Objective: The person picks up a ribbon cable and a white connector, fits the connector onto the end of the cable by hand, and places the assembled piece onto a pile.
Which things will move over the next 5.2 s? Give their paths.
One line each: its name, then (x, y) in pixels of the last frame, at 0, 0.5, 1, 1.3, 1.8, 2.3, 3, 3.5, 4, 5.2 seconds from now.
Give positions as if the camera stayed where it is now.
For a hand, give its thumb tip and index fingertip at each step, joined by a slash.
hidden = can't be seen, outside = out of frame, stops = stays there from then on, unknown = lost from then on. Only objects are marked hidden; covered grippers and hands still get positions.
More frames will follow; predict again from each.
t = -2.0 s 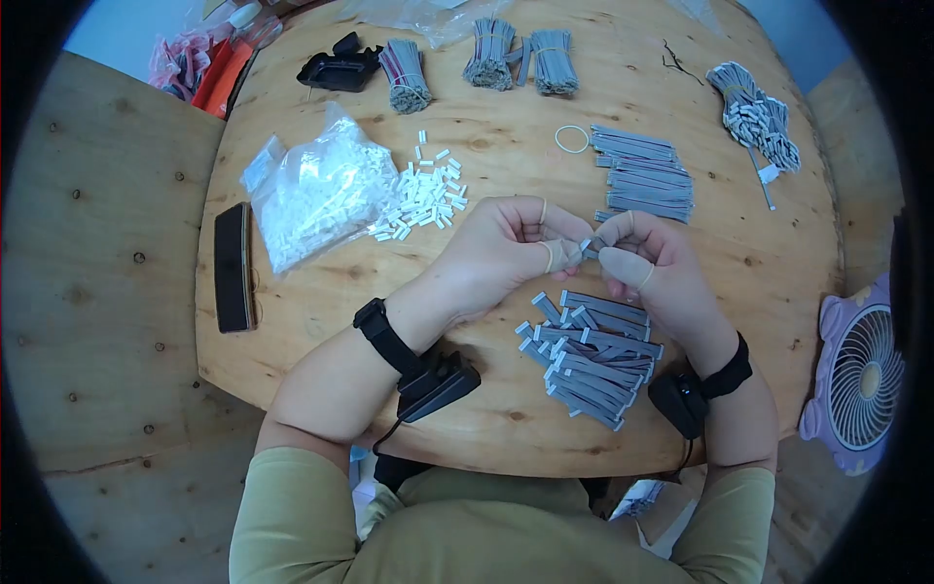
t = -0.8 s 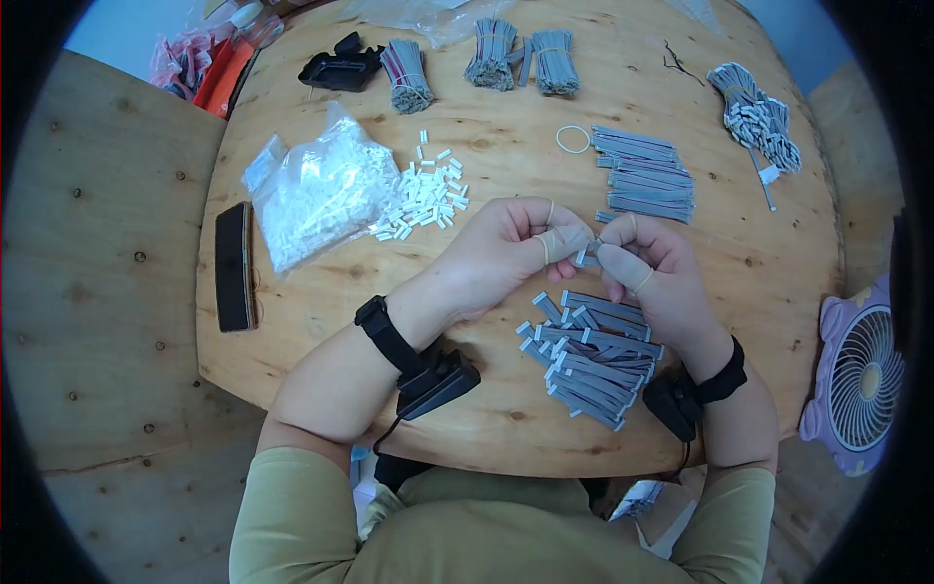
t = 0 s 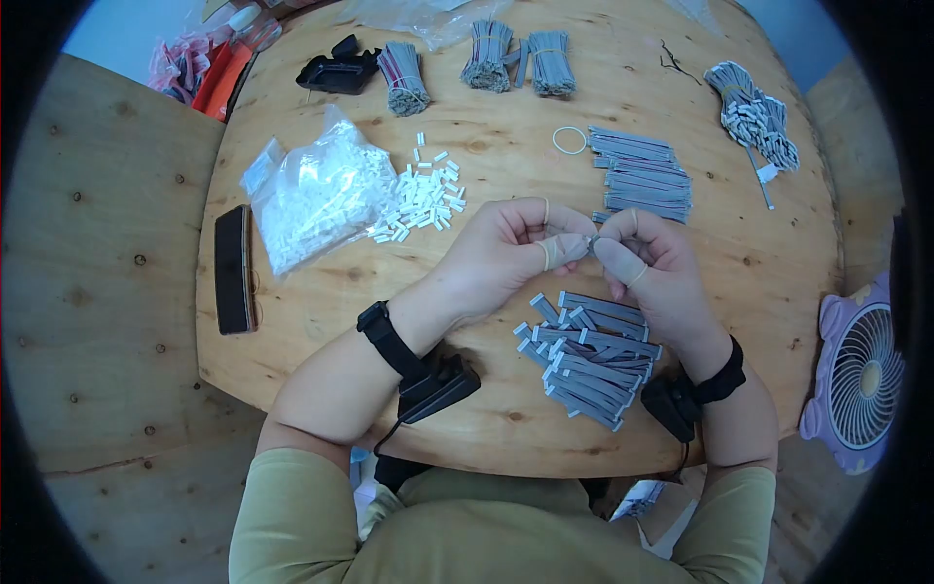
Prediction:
gray ribbon cable: (594, 245) (598, 259) (599, 259) (600, 258) (601, 258) (602, 257) (603, 258) (597, 258) (607, 299) (607, 299)
small white connector: (590, 241) (595, 249) (597, 251) (599, 248) (599, 251) (601, 249) (597, 256) (591, 256) hidden (557, 290)
gray ribbon cable: hidden hidden hidden hidden hidden hidden hidden hidden (639, 228) (661, 240)
right hand: (605, 248)/(605, 250) (608, 268)/(613, 268) (609, 266)/(615, 265) (611, 262)/(615, 265) (611, 266)/(615, 268) (612, 261)/(615, 266) (608, 268)/(609, 266) (603, 270)/(606, 261) (629, 260)/(634, 253) (659, 239)/(669, 234)

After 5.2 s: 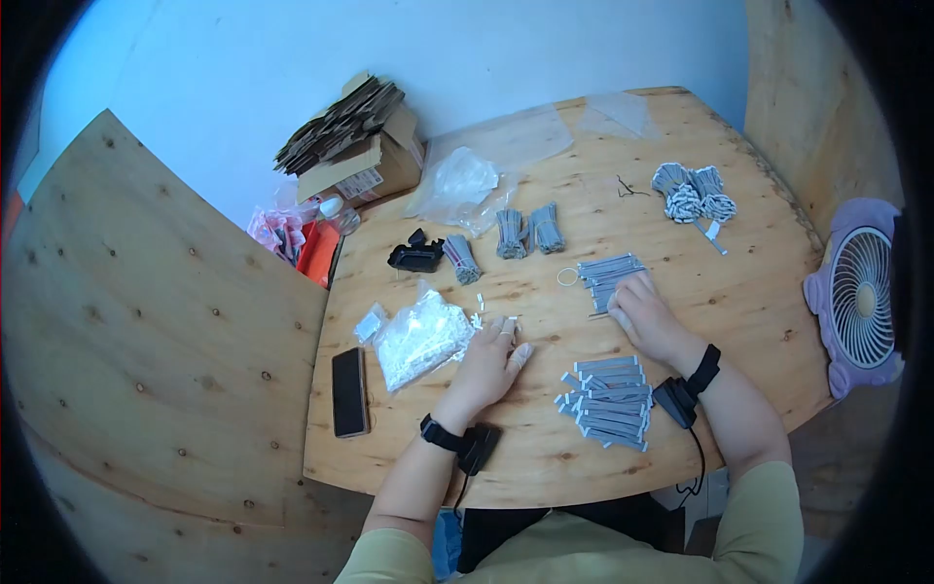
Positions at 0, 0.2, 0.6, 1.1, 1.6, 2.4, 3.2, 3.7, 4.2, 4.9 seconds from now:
gray ribbon cable: (616, 311) (611, 310) (610, 305) (605, 317) (596, 324) stops
left hand: (522, 345)/(512, 319) (509, 326)/(510, 318) (522, 320)/(513, 324) (579, 319)/(575, 319) (585, 329)/(590, 326) stops
right hand: (617, 312)/(621, 306) (615, 313)/(616, 308) (617, 311)/(607, 301) (606, 325)/(606, 322) (599, 330)/(600, 332) stops

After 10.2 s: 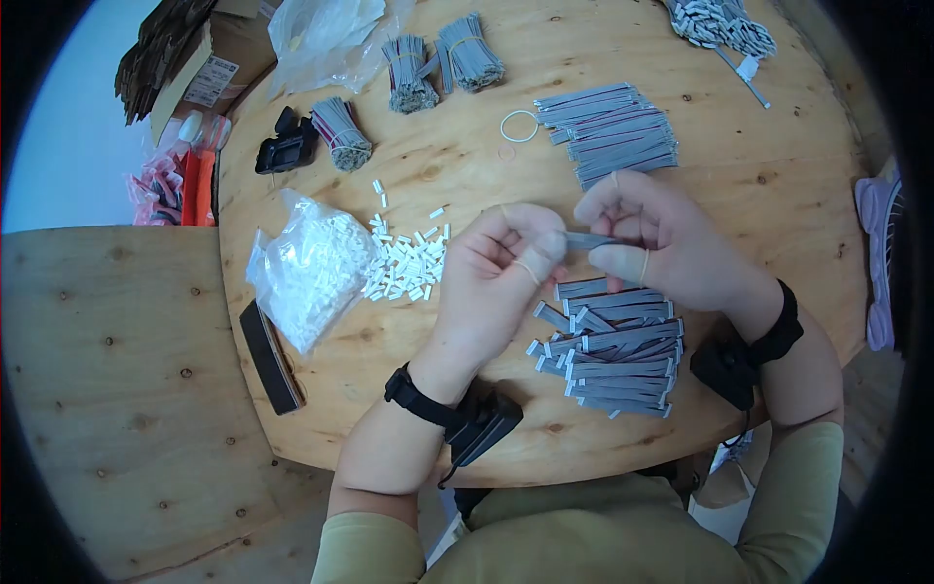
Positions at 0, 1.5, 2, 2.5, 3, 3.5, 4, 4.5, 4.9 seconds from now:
gray ribbon cable: (590, 241) (589, 244) (588, 241) (593, 243) (595, 222) (592, 227) (588, 241) stops
left hand: (556, 240)/(556, 230) (561, 238)/(576, 243) (559, 237)/(574, 236) (559, 238)/(571, 236) (432, 207)/(432, 198) (427, 205)/(422, 210) (553, 239)/(568, 225) (558, 246)/(577, 235) (557, 247)/(576, 232)
right hand: (602, 253)/(600, 239) (603, 250)/(603, 250) (603, 249)/(605, 248) (597, 260)/(596, 253) (596, 235)/(602, 235) (597, 239)/(603, 236) (598, 255)/(599, 253) stops

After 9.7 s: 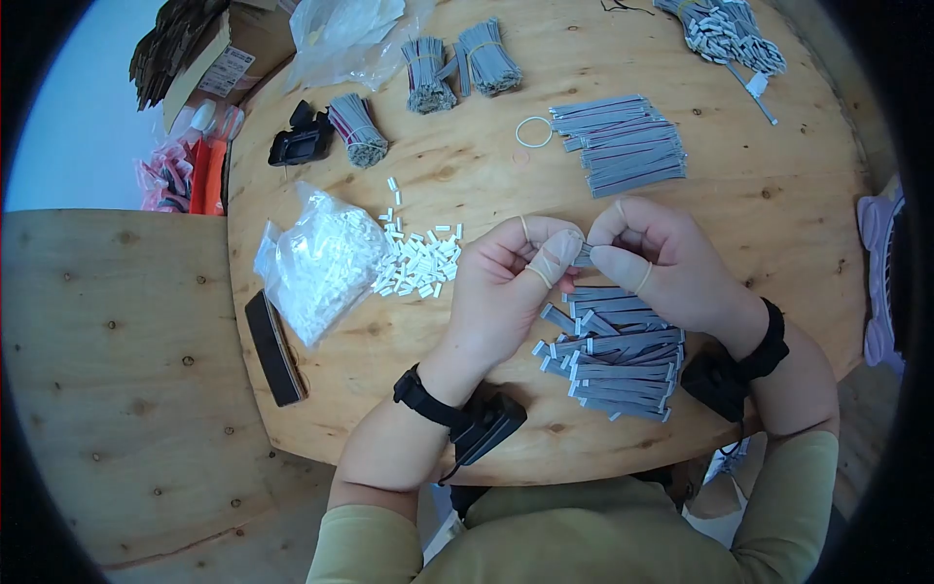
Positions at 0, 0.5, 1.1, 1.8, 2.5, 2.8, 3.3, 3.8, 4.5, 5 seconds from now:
left hand: (569, 242)/(577, 237) (569, 252)/(578, 229) (568, 259)/(582, 238) (567, 261)/(583, 236) (574, 259)/(583, 231) (573, 259)/(582, 232) (575, 261)/(584, 234) stops
right hand: (600, 259)/(599, 256) (605, 250)/(611, 248) (606, 260)/(615, 264) (607, 259)/(616, 260) (607, 256)/(617, 256) (607, 258)/(619, 258) (607, 257)/(620, 257) (608, 257)/(616, 259) (604, 257)/(614, 257) (608, 262)/(612, 269)

